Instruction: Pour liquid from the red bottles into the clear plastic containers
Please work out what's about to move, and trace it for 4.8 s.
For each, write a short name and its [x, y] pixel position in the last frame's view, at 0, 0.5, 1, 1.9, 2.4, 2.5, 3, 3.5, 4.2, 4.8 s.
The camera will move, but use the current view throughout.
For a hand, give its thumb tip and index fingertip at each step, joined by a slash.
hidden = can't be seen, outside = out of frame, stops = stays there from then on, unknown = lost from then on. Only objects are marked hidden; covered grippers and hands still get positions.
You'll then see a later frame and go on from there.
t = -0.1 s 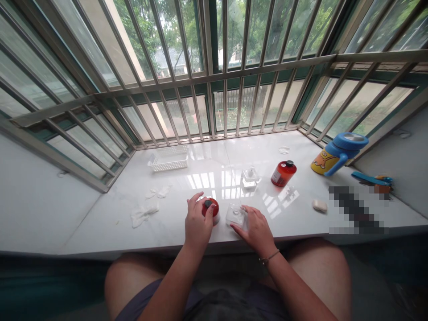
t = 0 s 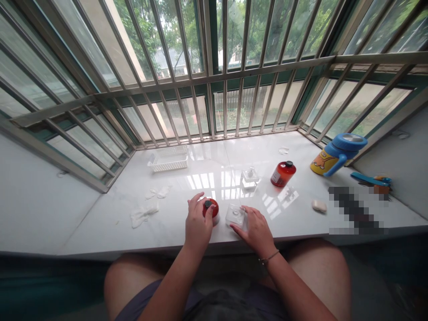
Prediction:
red bottle: [211, 211] [208, 206] [194, 186] stops
small white cap: hidden hidden hidden hidden hidden hidden [227, 199] [236, 211] stops
black bottle cap: [208, 204] [201, 195] [188, 176] stops
left hand: [210, 206]/[210, 202] [202, 196]/[204, 192] [190, 175]/[191, 174] [155, 208]/[153, 203] [157, 208]/[157, 199] [163, 205]/[160, 197] [230, 203]/[224, 194] [238, 220]/[228, 202] [241, 229]/[230, 201] [239, 225]/[231, 202]

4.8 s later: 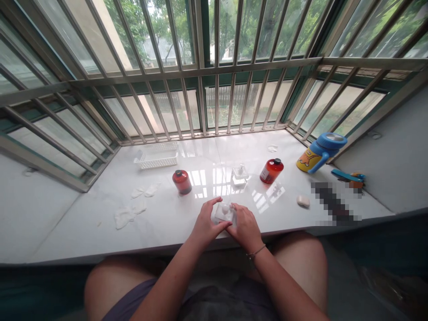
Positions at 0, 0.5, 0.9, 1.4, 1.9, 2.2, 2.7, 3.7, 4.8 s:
clear square container: [224, 214] [225, 215] [225, 214] [225, 213] [224, 214] [225, 215] [223, 212] [242, 218] [267, 207]
small white cap: [225, 210] [226, 208] [225, 208] [225, 209] [226, 210] [226, 210] [226, 209] [245, 211] [270, 203]
left hand: [228, 223]/[221, 200] [225, 213]/[228, 204] [223, 213]/[217, 196] [228, 224]/[224, 197] [229, 224]/[222, 196] [229, 224]/[222, 196] [229, 225]/[223, 197] [180, 211]/[175, 198] [185, 230]/[181, 216]
right hand: [223, 221]/[231, 204] [222, 222]/[231, 205] [222, 222]/[230, 204] [236, 217]/[238, 197] [238, 218]/[240, 201] [238, 219]/[241, 204] [229, 212]/[237, 198] [243, 214]/[256, 207] [274, 208]/[283, 205]

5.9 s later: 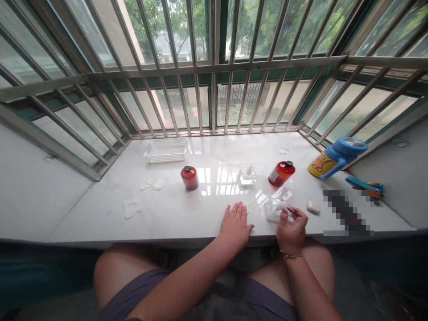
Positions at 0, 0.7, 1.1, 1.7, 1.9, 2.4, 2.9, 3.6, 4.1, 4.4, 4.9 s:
left hand: [254, 225]/[246, 207] [252, 224]/[247, 207] [196, 214]/[188, 204] [243, 213]/[234, 199] [258, 218]/[251, 202] [220, 194]/[212, 186] [255, 227]/[253, 211] [215, 229]/[211, 213] [209, 234]/[207, 219] [147, 221]/[142, 215] [159, 203]/[150, 200]

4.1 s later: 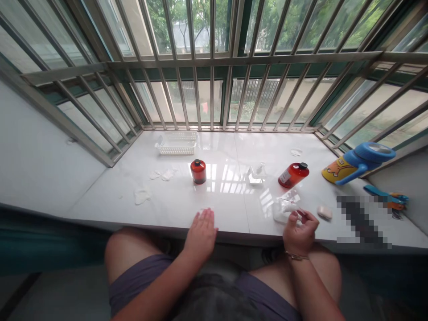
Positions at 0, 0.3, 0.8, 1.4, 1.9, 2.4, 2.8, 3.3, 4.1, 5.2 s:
red bottle: [199, 172] [199, 172] [199, 172] [199, 172] [199, 172] [199, 172] [199, 172] [199, 172] [207, 175] [255, 191]
clear square container: [283, 210] [282, 211] [282, 211] [286, 203] [289, 202] [294, 201] [298, 199] stops
clear square container: [256, 176] [256, 176] [256, 176] [256, 176] [256, 176] [256, 176] [256, 176] [254, 173] [254, 172] [216, 176]
small white cap: [288, 206] [287, 207] [287, 207] [292, 198] [295, 197] [298, 196] stops
small white cap: [258, 169] [258, 169] [258, 169] [258, 169] [258, 169] [258, 169] [258, 169] [257, 169] [257, 168] [216, 170]
black bottle cap: [197, 162] [197, 162] [197, 162] [197, 162] [197, 162] [197, 162] [197, 162] [197, 162] [204, 166] [253, 185]
left hand: [214, 227]/[213, 212] [155, 208]/[150, 202] [167, 193]/[158, 189] [173, 202]/[172, 197] [170, 200]/[162, 192] [168, 202]/[163, 194] [166, 201]/[163, 195] [166, 202]/[164, 197] [213, 173]/[207, 164] [262, 196]/[256, 180]
right hand: [293, 213]/[302, 211] [292, 213]/[302, 211] [292, 213]/[300, 211] [292, 203]/[301, 200] [295, 203]/[307, 200] unknown

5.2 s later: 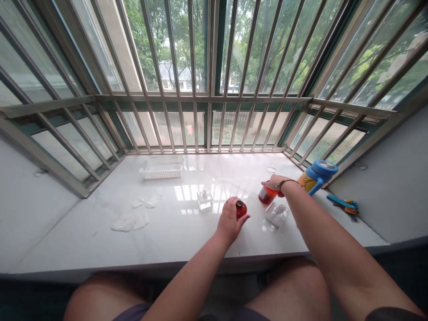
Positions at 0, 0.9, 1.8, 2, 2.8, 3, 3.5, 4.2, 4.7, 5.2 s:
red bottle: [241, 211] [243, 213] [243, 213] [243, 213] [243, 192] stops
red bottle: hidden [216, 188] [214, 189] [208, 197] [207, 199] [207, 199] [204, 210] [219, 220] stops
clear square container: [276, 215] [275, 213] [269, 198] stops
clear square container: [205, 200] [205, 200] [187, 208] [181, 212] [178, 220] [180, 219] stops
small white cap: [204, 193] [204, 193] [187, 201] [181, 206] [177, 214] [179, 213] stops
black bottle cap: [239, 204] [247, 201] hidden hidden [247, 183] stops
black bottle cap: [277, 183] [277, 183] [214, 178] [207, 186] [208, 189] [208, 189] [206, 200] [223, 212] stops
left hand: [248, 215]/[241, 200] [212, 206]/[195, 191] [193, 211]/[186, 200] [187, 214]/[180, 203] [185, 222]/[180, 210] [183, 217]/[181, 209] [183, 212]/[184, 206] [186, 211]/[181, 206] [186, 211]/[182, 204] [188, 212]/[181, 208]

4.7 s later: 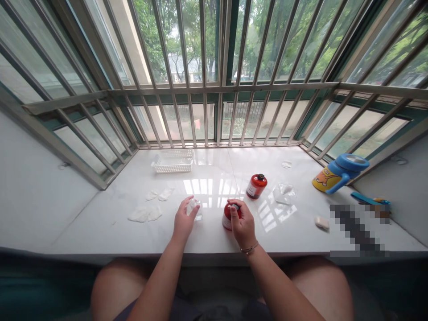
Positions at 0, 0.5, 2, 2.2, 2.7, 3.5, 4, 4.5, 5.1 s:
small white cap: [193, 203] [192, 204] [193, 203] [193, 203] [193, 202] [192, 204] [193, 204] [174, 197] hidden
black bottle cap: [235, 207] [235, 207] [235, 207] [235, 207] [235, 208] [236, 206] [235, 206] [243, 204] [260, 211]
left hand: [198, 205]/[194, 198] [199, 206]/[192, 201] [198, 205]/[190, 202] [199, 205]/[192, 201] [199, 206]/[191, 203] [198, 207]/[190, 205] [198, 205]/[193, 202] [180, 197]/[178, 194] [142, 214]/[146, 206]
right hand: [231, 208]/[232, 203] [227, 209]/[235, 203] [228, 209]/[232, 203] [228, 209]/[232, 203] [230, 208]/[232, 204] [231, 208]/[235, 203] [234, 209]/[232, 202] [242, 209]/[244, 200] [260, 215]/[258, 207]

